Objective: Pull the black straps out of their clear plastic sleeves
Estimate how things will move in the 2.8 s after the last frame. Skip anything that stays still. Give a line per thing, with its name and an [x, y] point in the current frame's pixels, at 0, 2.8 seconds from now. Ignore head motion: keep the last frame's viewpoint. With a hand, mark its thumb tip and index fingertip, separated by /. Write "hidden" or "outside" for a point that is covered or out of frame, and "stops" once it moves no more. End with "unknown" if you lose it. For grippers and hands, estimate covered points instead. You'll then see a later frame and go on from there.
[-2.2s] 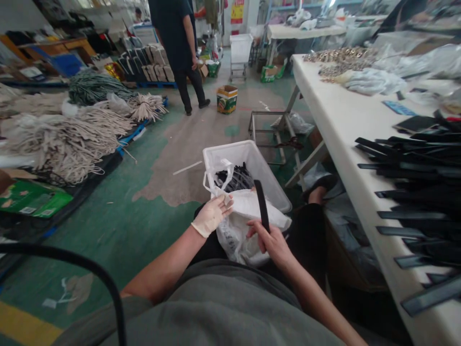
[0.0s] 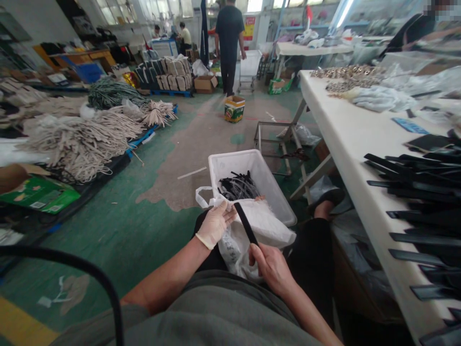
black strap: [247, 229] [227, 246]
clear plastic sleeve: [229, 211] [163, 232]
right hand: [250, 243]/[251, 263] [227, 238]/[229, 245]

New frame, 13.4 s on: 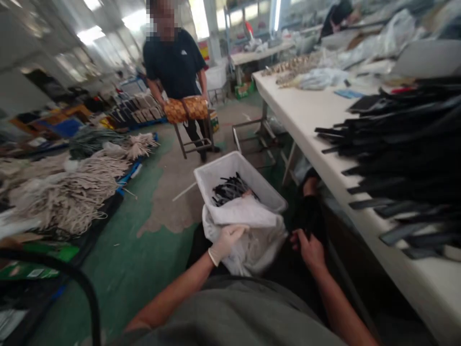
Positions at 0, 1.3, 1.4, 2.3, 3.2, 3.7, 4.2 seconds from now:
black strap: [305, 231] hidden hidden [277, 223] [265, 235] [262, 238] hidden
clear plastic sleeve: hidden hidden hidden [228, 199] [244, 240] [177, 212] [117, 188]

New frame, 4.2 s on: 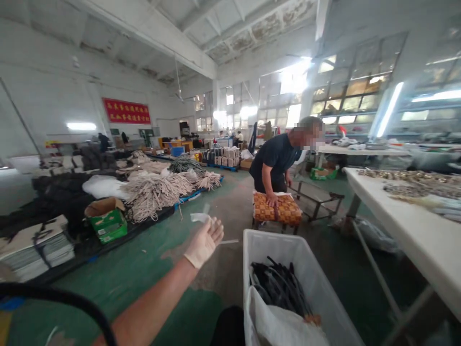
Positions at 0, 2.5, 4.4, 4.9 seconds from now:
clear plastic sleeve: [201, 216] hidden [277, 302] outside
right hand: [295, 308]/[296, 304] outside outside outside

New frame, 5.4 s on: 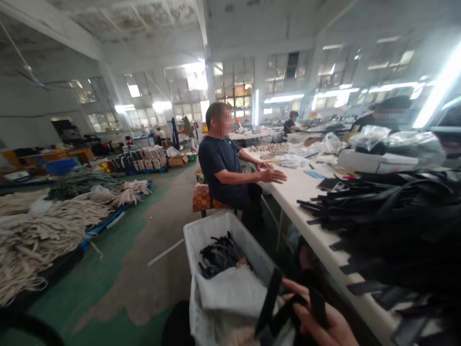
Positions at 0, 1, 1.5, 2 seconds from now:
black strap: [288, 309] [263, 299] [273, 268] [275, 272]
white woven bag: [234, 308] [238, 310] [242, 315] [240, 316]
left hand: [255, 305]/[262, 309] [230, 286]/[235, 288] [246, 342]/[238, 301] [227, 306]/[233, 296]
right hand: [294, 303]/[284, 289] [270, 308]/[267, 291] [274, 278]/[273, 277] [277, 283]/[275, 280]

